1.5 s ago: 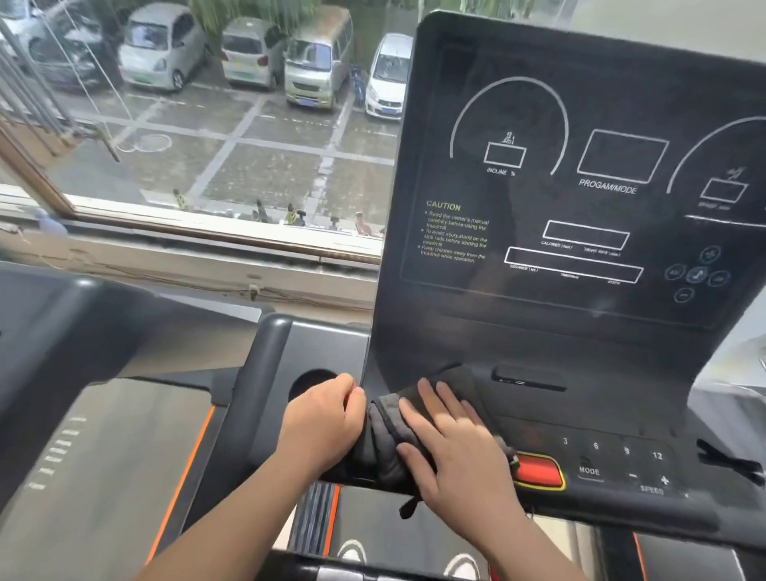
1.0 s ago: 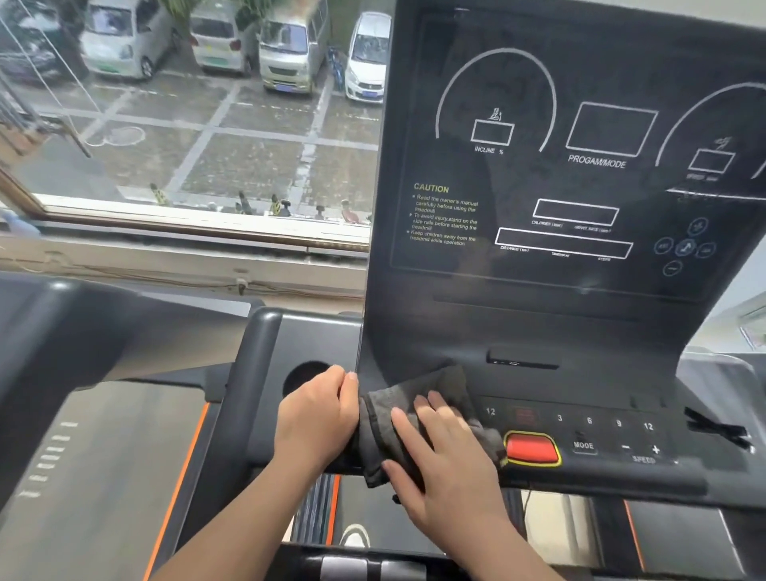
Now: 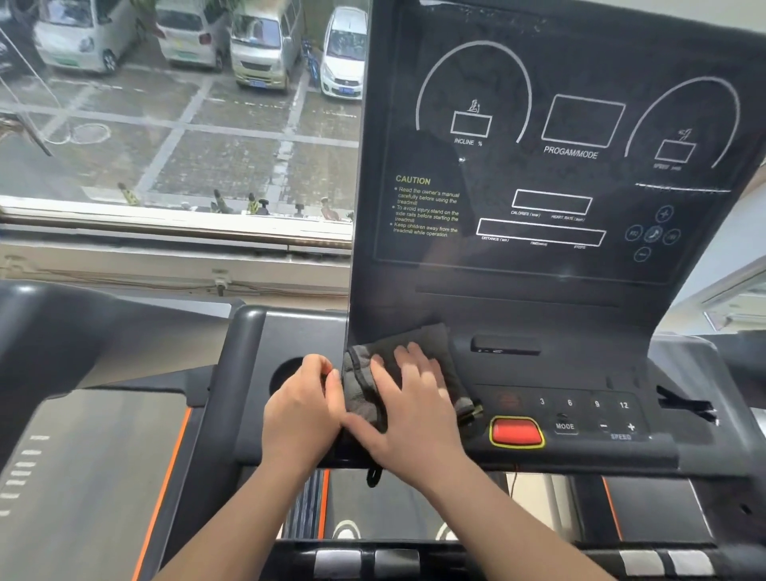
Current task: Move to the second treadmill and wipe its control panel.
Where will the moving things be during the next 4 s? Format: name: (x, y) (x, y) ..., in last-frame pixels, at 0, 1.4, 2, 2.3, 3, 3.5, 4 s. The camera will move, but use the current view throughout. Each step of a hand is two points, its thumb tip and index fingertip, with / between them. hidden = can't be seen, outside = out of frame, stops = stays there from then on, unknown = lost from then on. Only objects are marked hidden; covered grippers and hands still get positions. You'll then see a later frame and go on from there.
dark gray cleaning cloth: (401, 381) (500, 457) (643, 389) (618, 390) (595, 422) (618, 414) (634, 409)
left hand: (334, 374)/(329, 378) (391, 367)/(394, 355) (569, 395)/(559, 405) (600, 451)/(584, 463) (567, 516)/(543, 518) stops
right hand: (349, 410)/(376, 361) (475, 412)/(491, 435) (628, 380)/(634, 388) (604, 362)/(608, 364) (578, 401)/(584, 404) (617, 390)/(620, 393) (628, 386)/(624, 380)

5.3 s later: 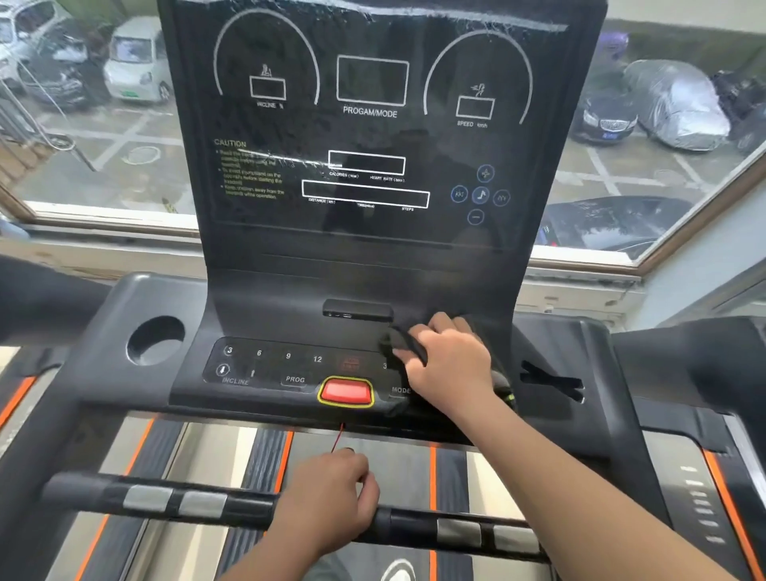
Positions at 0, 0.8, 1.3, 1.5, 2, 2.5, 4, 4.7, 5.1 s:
dark gray cleaning cloth: (431, 365) (478, 448) (455, 286) (476, 187) (479, 311) (486, 335) (454, 356) (234, 303) (286, 239)
left hand: (376, 474)/(361, 482) (466, 458)/(451, 387) (463, 243)/(451, 256) (489, 228)/(477, 221) (484, 334)/(494, 325) (483, 350)/(492, 338) (424, 346)/(447, 341) (220, 297)/(228, 290) (282, 255)/(287, 244)
right hand: (401, 349)/(412, 336) (505, 397)/(465, 395) (547, 275)/(540, 272) (537, 248)/(530, 242) (527, 251)/(517, 256) (549, 301)/(539, 303) (501, 341)/(487, 330) (357, 310)/(346, 303) (405, 273)/(395, 263)

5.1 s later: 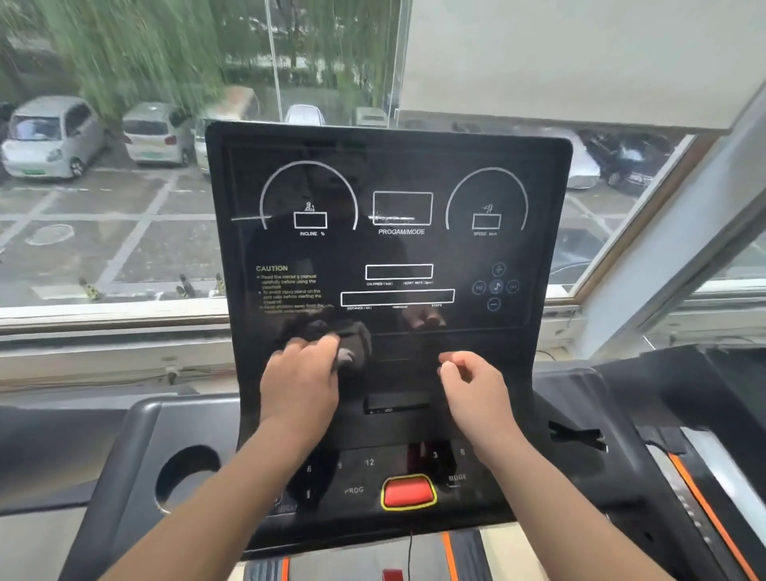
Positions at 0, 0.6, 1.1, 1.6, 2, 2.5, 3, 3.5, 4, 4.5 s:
dark gray cleaning cloth: (332, 350) (503, 333) (404, 182) (503, 215) (475, 244) (428, 320) (300, 367) (328, 440) (367, 570) outside
left hand: (330, 366)/(333, 354) (490, 328)/(498, 325) (436, 216)/(424, 171) (520, 269)/(540, 224) (469, 275)/(490, 249) (418, 351)/(440, 332) (273, 392)/(294, 372) (328, 451)/(334, 435) (370, 546)/(363, 566) outside
right hand: (450, 366)/(438, 357) (540, 328)/(531, 326) (550, 237)/(545, 243) (572, 247)/(542, 244) (553, 301)/(542, 303) (493, 328)/(479, 333) (418, 380)/(405, 385) (428, 450)/(412, 446) (468, 528)/(452, 522) outside

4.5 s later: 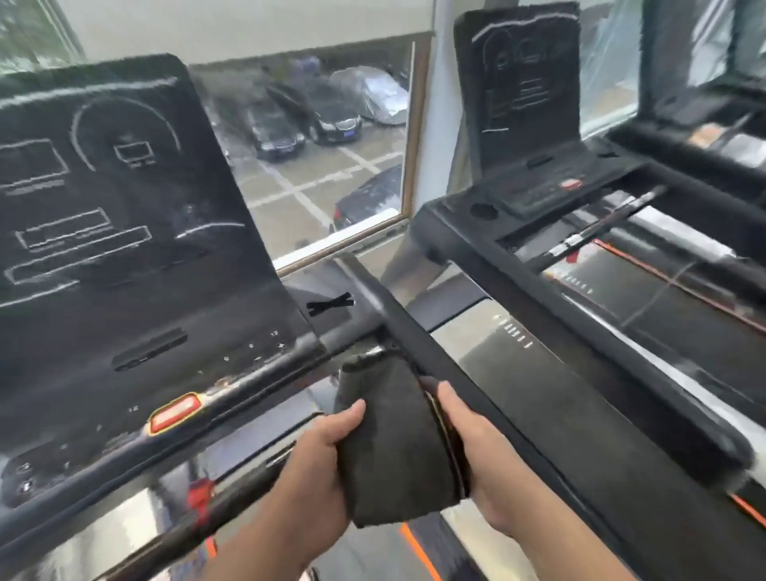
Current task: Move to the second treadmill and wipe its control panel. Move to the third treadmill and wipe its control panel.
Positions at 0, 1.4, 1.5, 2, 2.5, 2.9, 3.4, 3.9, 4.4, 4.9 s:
dark gray cleaning cloth: (397, 437) outside outside outside outside outside (655, 142) (573, 111) outside (483, 46)
left hand: (370, 409)/(405, 414) outside outside outside outside outside (643, 122)/(641, 137) (563, 91)/(559, 107) outside (499, 70)/(488, 35)
right hand: (434, 387)/(404, 403) outside outside outside outside outside (660, 123)/(655, 127) (583, 76)/(582, 81) (536, 6)/(526, 1) (531, 8)/(523, 5)

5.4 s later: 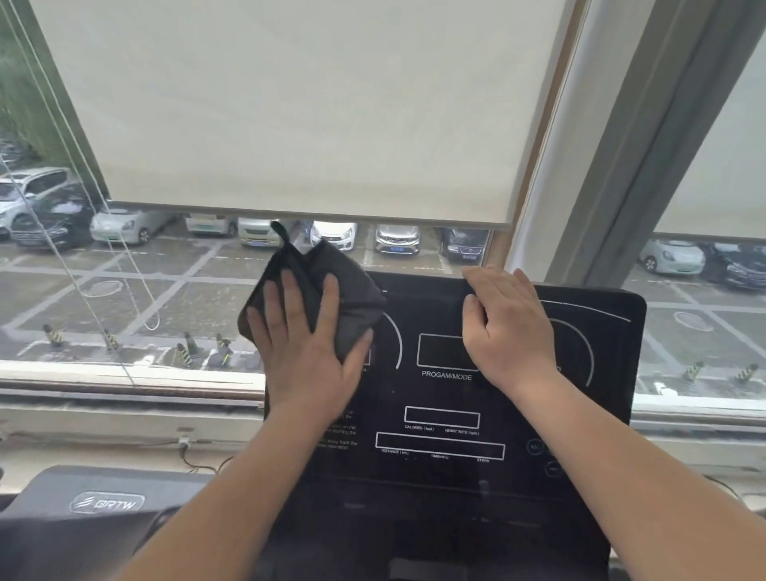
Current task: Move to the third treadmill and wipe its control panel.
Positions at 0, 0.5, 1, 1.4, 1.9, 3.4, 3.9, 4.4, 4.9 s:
dark gray cleaning cloth: (314, 305) (323, 310) (332, 308) (403, 350) (488, 325) (576, 316) (574, 343) (585, 338) (578, 359)
left hand: (364, 331)/(327, 277) (360, 340)/(337, 285) (357, 345)/(351, 292) (404, 388)/(424, 339) (498, 364)/(517, 313) (571, 346)/(594, 302) (569, 369)/(596, 331) (590, 377)/(610, 333) (588, 393)/(607, 352)
right hand: (474, 297)/(466, 272) (477, 301)/(464, 273) (480, 304)/(477, 275) (578, 313)/(582, 288) (604, 305)/(582, 285) (663, 290)/(623, 280) (652, 292)/(619, 287) (652, 289)/(617, 288) (646, 290)/(613, 288)

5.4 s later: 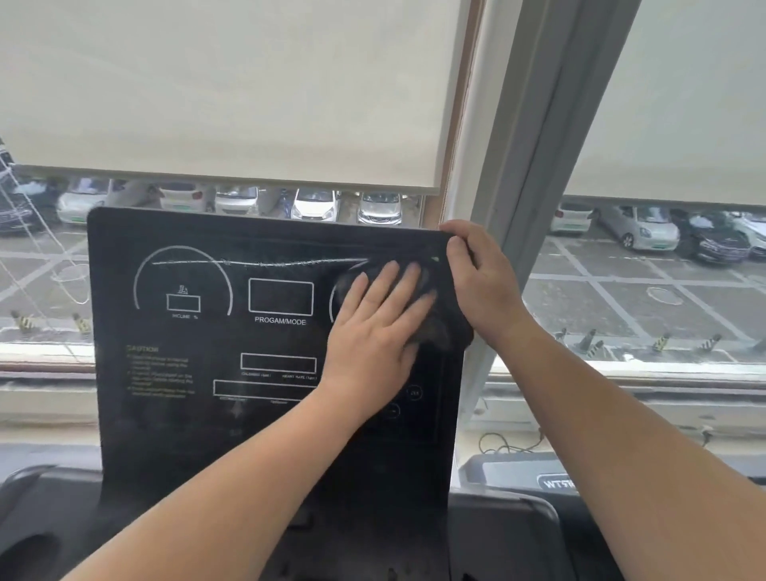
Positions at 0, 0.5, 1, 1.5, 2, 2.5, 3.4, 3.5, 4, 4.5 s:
dark gray cleaning cloth: (401, 305) (404, 342) (396, 350) (356, 279) (426, 275) (375, 371) (284, 361) (273, 390) (193, 359) (170, 370)
left hand: (408, 333)/(426, 293) (401, 374)/(422, 336) (392, 381)/(413, 340) (352, 311)/(357, 265) (417, 300)/(445, 266) (349, 380)/(382, 367) (273, 386)/(297, 352) (254, 404)/(288, 385) (182, 388)/(205, 351) (158, 399)/(181, 360)
right hand: (456, 240)/(438, 229) (461, 328)/(436, 332) (464, 349)/(436, 348) (463, 352)/(435, 351) (464, 350)/(439, 349) (463, 352)/(436, 357) (464, 353)/(458, 351) (464, 356)/(467, 355) (285, 317)/(288, 280) (248, 258)/(273, 214)

